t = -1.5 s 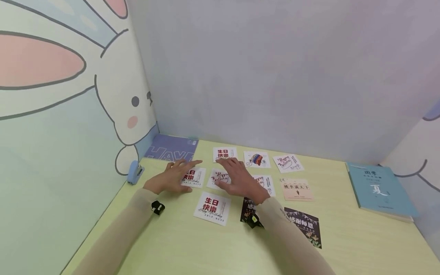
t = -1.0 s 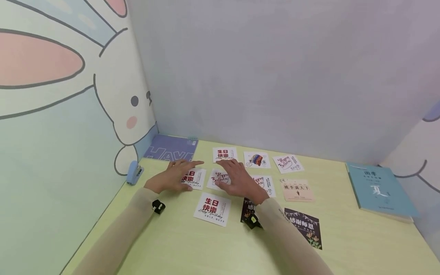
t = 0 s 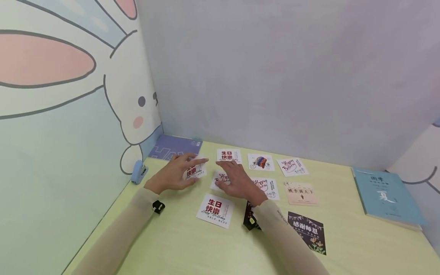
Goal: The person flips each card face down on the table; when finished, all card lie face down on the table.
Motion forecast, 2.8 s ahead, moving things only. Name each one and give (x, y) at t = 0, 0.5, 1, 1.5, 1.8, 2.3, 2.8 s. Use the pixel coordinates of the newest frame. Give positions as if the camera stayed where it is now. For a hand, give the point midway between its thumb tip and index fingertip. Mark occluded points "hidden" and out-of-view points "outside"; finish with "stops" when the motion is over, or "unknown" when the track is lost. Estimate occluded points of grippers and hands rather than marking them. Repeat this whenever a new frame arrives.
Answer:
white card with red Chinese birthday text: (195, 168) (199, 170) (196, 170) (192, 174) (191, 176) (190, 179) (192, 180)
left hand: (201, 171) (195, 167) (189, 171) (184, 173) (182, 175) (183, 177) (192, 171)
right hand: (215, 173) (210, 174) (204, 178) (202, 179) (201, 179) (207, 176) (223, 166)

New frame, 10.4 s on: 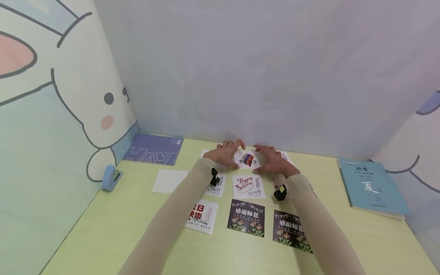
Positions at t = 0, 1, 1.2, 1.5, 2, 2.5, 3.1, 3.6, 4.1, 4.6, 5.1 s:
white card with colorful cake picture: (247, 159) (248, 159) (248, 159) (249, 158) (251, 156) (253, 152) (255, 149) (254, 145) (250, 156) (248, 160) (250, 155)
left hand: (242, 159) (242, 158) (241, 158) (242, 157) (249, 155) (257, 151) (258, 143) (257, 142) (249, 149) (245, 157) (252, 157)
right hand: (255, 159) (258, 157) (259, 156) (260, 157) (262, 151) (265, 148) (261, 151) (255, 156) (258, 162) (260, 160) (272, 160)

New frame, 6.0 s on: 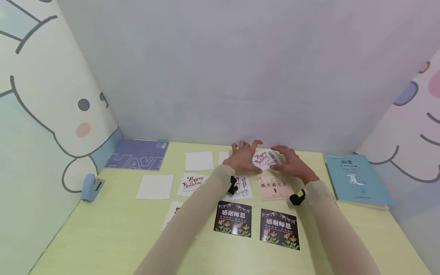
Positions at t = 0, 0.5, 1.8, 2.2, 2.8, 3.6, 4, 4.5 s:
white Happy Birthday script card: (266, 159) (268, 159) (273, 157) (274, 155) (270, 152) (269, 157) (269, 160) (267, 160)
left hand: (263, 157) (266, 158) (274, 159) (276, 156) (276, 153) (273, 155) (267, 159) (264, 159)
right hand: (272, 159) (278, 160) (283, 156) (284, 154) (279, 156) (274, 163) stops

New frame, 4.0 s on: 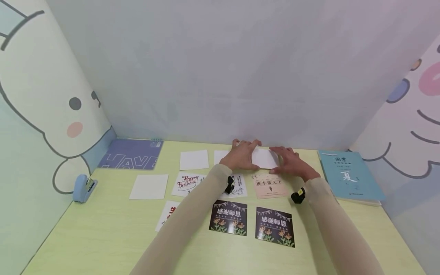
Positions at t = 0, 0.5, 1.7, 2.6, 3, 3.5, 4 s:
pink card with Chinese text: (271, 186) (271, 186) (271, 187) (274, 185) (277, 183) (277, 179) (275, 177)
left hand: (262, 157) (259, 157) (269, 191) (268, 187) (278, 185) (284, 182) (285, 179)
right hand: (272, 160) (269, 160) (282, 173) (284, 186) (284, 183) (289, 178) (284, 182)

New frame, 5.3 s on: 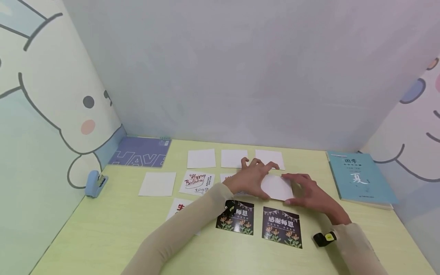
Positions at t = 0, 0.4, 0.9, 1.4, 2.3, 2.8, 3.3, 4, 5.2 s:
pink card with Chinese text: (276, 187) (275, 188) (261, 184) stops
left hand: (277, 185) (275, 187) (246, 180) (232, 181) (230, 182) (237, 183) (245, 178) (240, 173) (233, 182)
right hand: (286, 191) (285, 191) (275, 187) (258, 184) (249, 184) (249, 181) (251, 174) (250, 177) (245, 186)

